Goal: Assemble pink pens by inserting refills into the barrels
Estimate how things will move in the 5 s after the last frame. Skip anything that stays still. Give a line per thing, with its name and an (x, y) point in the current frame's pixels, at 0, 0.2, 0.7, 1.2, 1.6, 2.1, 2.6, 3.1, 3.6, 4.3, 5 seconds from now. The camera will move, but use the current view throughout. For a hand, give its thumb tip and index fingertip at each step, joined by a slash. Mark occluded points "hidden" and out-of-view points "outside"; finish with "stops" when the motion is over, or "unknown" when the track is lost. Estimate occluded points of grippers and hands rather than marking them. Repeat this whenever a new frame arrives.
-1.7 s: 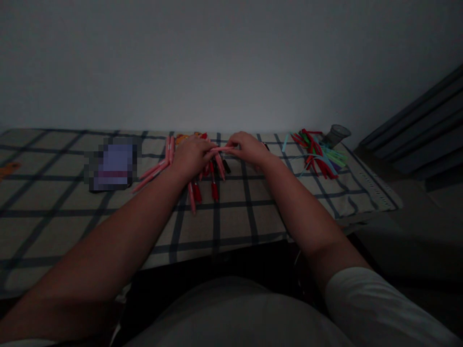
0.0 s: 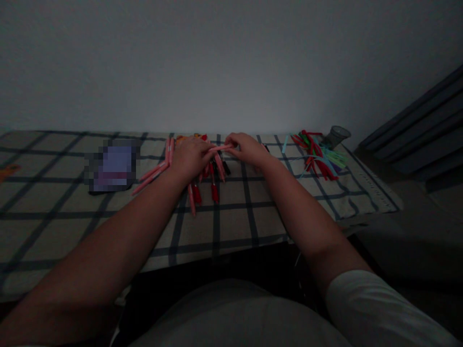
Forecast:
left hand: (214, 151)/(215, 149) (215, 151)/(214, 152) (215, 151)/(214, 152) (216, 150)/(214, 150) (216, 151)/(214, 152) (216, 151)/(214, 150) (216, 151)/(214, 150) (216, 150)/(214, 151) (217, 151)/(224, 138) (227, 177)/(232, 154) (226, 174)/(227, 160)
right hand: (226, 151)/(224, 147) (225, 150)/(225, 150) (224, 149)/(224, 152) (225, 149)/(226, 153) (224, 148)/(225, 152) (224, 148)/(226, 152) (225, 148)/(227, 154) (223, 145)/(230, 152) (226, 130)/(228, 135) (222, 127)/(226, 135) (220, 128)/(224, 134)

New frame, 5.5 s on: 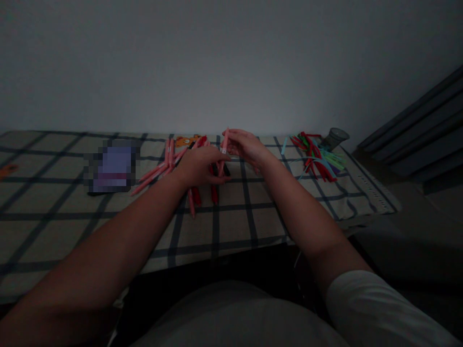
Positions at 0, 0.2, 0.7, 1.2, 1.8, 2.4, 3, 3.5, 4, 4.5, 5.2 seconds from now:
pink pen: (224, 150) (224, 150) (224, 149) (225, 149) (229, 145) (228, 157) (229, 158) (227, 150) (225, 151) (231, 148) (252, 141)
left hand: (226, 177)/(229, 160) (227, 177)/(229, 160) (227, 176)/(229, 160) (226, 177)/(230, 156) (222, 163)/(230, 150) (212, 144)/(217, 141) (215, 147)/(218, 143) (222, 155)/(224, 150) (220, 161)/(223, 160) (222, 168)/(229, 157) (224, 167)/(230, 155)
right hand: (221, 130)/(223, 137) (221, 130)/(223, 136) (221, 129)/(223, 134) (222, 129)/(225, 135) (233, 125)/(235, 130) (242, 135)/(238, 134) (228, 162)/(227, 164) (230, 150)/(226, 146) (229, 146)/(224, 144) (233, 138)/(230, 136) (254, 131)/(249, 128)

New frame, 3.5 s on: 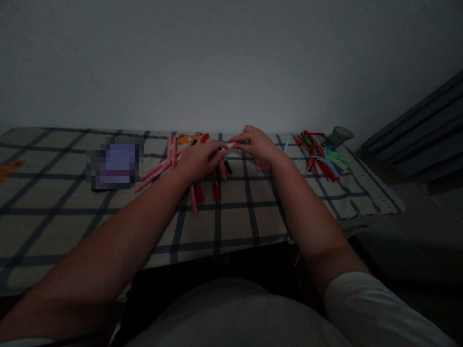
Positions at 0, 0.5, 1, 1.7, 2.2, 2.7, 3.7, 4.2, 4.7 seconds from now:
pink pen: (229, 147) (226, 148) (231, 146) (253, 138) (258, 139) (260, 144) (262, 154) (261, 157) (261, 158)
left hand: (223, 153)/(226, 148) (222, 159)/(225, 158) (223, 166)/(230, 155) (226, 165)/(232, 153) stops
right hand: (231, 148)/(228, 144) (231, 144)/(226, 142) (235, 136)/(232, 134) (256, 129)/(251, 126) (259, 131)/(254, 127) (260, 135)/(253, 130) (257, 144)/(253, 141) (258, 147)/(253, 145) (257, 148)/(253, 146)

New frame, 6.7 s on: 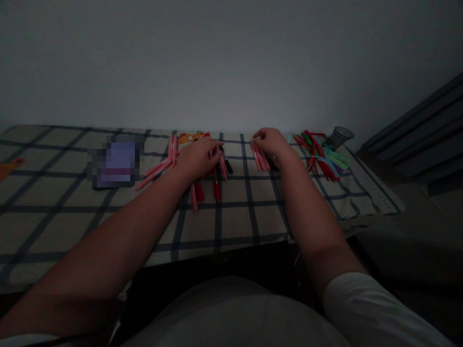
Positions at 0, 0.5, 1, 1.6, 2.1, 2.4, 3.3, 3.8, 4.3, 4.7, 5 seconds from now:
black pen: (225, 159) (225, 159) (227, 160) (228, 159) (229, 148) (224, 140) (223, 140) (230, 142) (230, 147) stops
left hand: (219, 152)/(222, 144) (218, 153)/(222, 147) (220, 156)/(221, 153) (220, 158)/(220, 157) (217, 154)/(216, 156) (220, 146)/(215, 149) (218, 148)/(220, 139) (224, 157)/(226, 141) (226, 169)/(229, 158) (225, 165)/(228, 159) (227, 165)/(227, 162)
right hand: (255, 141)/(253, 139) (227, 150)/(224, 149) (226, 157)/(221, 156) (225, 158)/(225, 157) (229, 149)/(229, 142) (218, 142)/(226, 128) (230, 114)/(229, 133) (238, 109)/(236, 131) (232, 112)/(232, 136) stops

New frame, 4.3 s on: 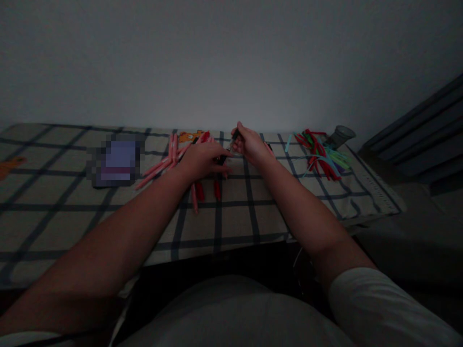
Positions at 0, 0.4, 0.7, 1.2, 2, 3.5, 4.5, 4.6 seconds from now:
black pen: (231, 145) (231, 145) (231, 146) (224, 138) (219, 141) stops
left hand: (227, 168)/(230, 156) (226, 164)/(229, 158) (227, 163)/(227, 161) (218, 146)/(220, 137) (216, 145)/(217, 140) (216, 149)/(220, 142) stops
right hand: (233, 110)/(233, 134) (232, 113)/(234, 135) (232, 114)/(234, 135) (231, 121)/(229, 132) (227, 131)/(231, 143) (224, 135)/(231, 151) stops

